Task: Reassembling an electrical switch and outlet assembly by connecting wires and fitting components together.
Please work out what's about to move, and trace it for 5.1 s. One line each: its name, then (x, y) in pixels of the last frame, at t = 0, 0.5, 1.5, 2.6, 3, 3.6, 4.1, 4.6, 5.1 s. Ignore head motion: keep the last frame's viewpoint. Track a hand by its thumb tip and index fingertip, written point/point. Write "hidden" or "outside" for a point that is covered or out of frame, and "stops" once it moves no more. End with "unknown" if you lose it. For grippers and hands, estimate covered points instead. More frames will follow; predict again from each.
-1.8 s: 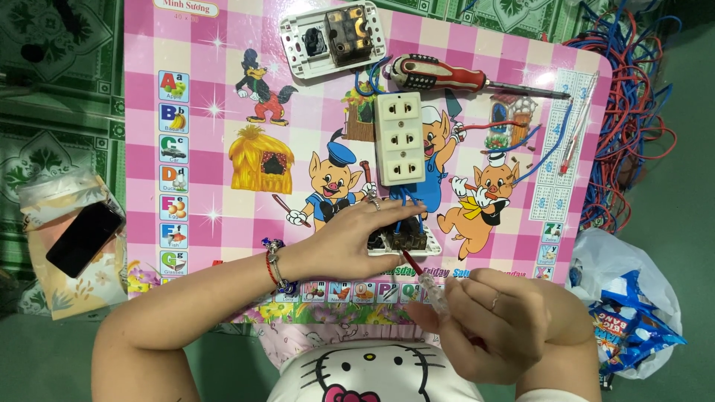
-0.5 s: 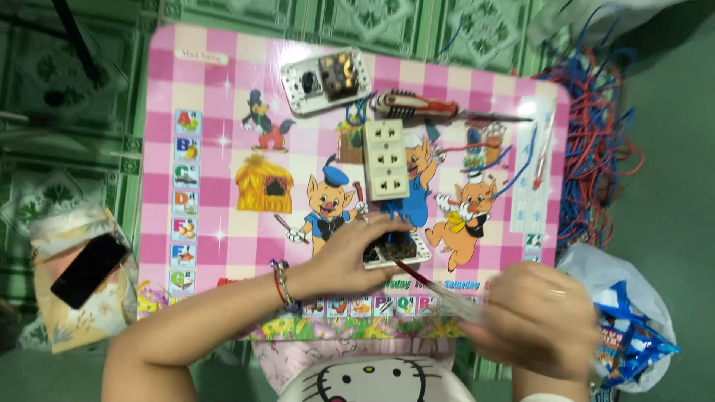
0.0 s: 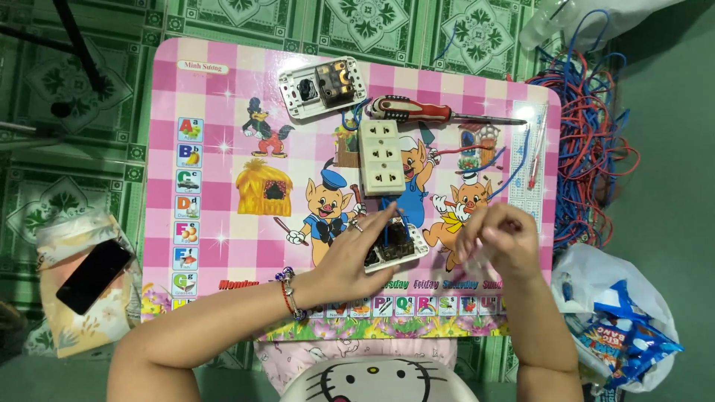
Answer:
white switch plate with black modules: (393, 245) (383, 212) (379, 195) stops
cream triple outlet: (382, 156) (306, 182) hidden (318, 180) stops
short blue jumper wire: (345, 118) (345, 118) hidden (392, 207) (388, 205) (381, 201) hidden hidden hidden
left hand: (394, 266)/(397, 210) (379, 248)/(388, 224) (343, 177)/(347, 173) (380, 206)/(383, 207) (377, 202)/(385, 199) (373, 210)/(386, 197) (365, 213)/(382, 205) stops
right hand: (482, 235)/(487, 246) (441, 229)/(446, 224) (397, 231)/(398, 225) stops

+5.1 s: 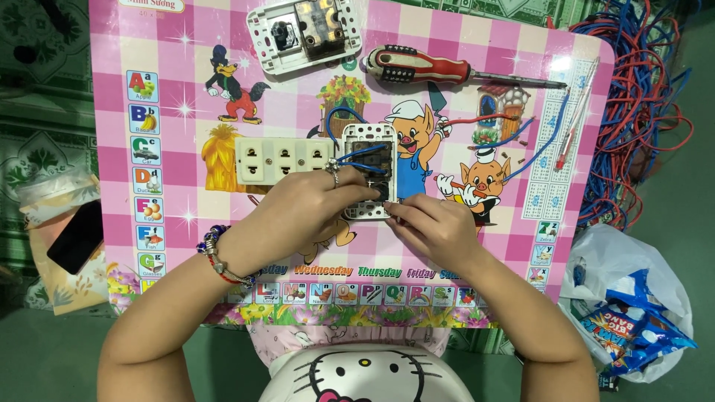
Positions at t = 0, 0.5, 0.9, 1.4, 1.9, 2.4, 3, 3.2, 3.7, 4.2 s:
left hand: (344, 200)/(370, 196) (353, 197)/(374, 192) (357, 196)/(369, 195) (362, 190)/(372, 190) (363, 191)/(374, 195) (364, 190)/(375, 194) (366, 194)/(369, 195) (368, 190)/(371, 193) stops

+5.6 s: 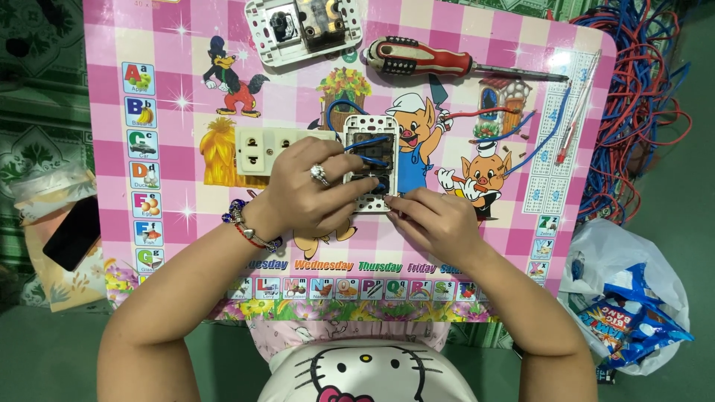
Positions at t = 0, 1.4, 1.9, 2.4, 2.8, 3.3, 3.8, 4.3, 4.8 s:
short blue jumper wire: (336, 102) (336, 102) (358, 139) (382, 181) (376, 184) (376, 181) (368, 167) (368, 160) (367, 158)
left hand: (352, 187)/(369, 184) (323, 105)/(328, 92) (320, 61)/(334, 60) (371, 202)/(380, 191) (356, 195)/(368, 190) (350, 191)/(364, 185) (359, 188)/(368, 186) stops

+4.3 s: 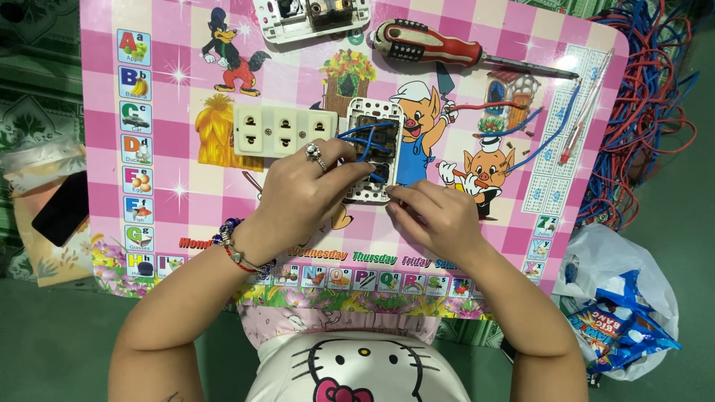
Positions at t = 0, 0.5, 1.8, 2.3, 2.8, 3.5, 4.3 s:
short blue jumper wire: (368, 145) (367, 144) (363, 147) (378, 164) hidden hidden hidden
left hand: (360, 171)/(365, 171) (360, 171)/(364, 174) (363, 174)/(362, 168) (367, 170)/(372, 158) (368, 171)/(379, 159) (375, 175)/(377, 168) (376, 171)/(374, 169)

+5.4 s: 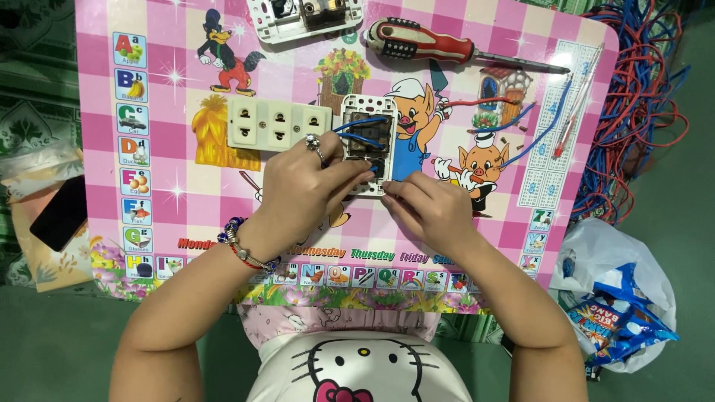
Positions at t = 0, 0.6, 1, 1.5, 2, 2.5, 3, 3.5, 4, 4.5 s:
short blue jumper wire: hidden (356, 159) (363, 159) (369, 161) (372, 160) hidden hidden hidden (363, 170) hidden
left hand: (370, 169)/(364, 169) (343, 165)/(354, 156) (329, 162)/(363, 145) (352, 166)/(358, 168) (362, 173)/(360, 176) (366, 168)/(369, 169) (366, 164)/(370, 165) (365, 167)/(372, 163) (369, 178)/(385, 170) (357, 174)/(368, 171)

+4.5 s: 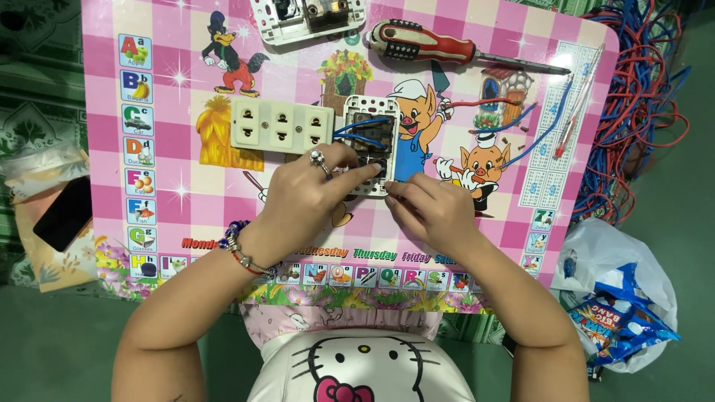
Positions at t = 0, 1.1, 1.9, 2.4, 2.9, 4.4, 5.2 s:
left hand: (359, 174)/(370, 172) (375, 175)/(378, 169) (373, 168)/(381, 168) (376, 172)/(378, 169) (379, 169)/(379, 160) (346, 176)/(370, 157) (346, 169)/(360, 167)
right hand: (389, 198)/(389, 190) (388, 199)/(390, 189) (388, 199)/(389, 189) (388, 198)/(389, 190) (388, 198)/(387, 189) (387, 172)/(386, 167) (388, 169)/(383, 164)

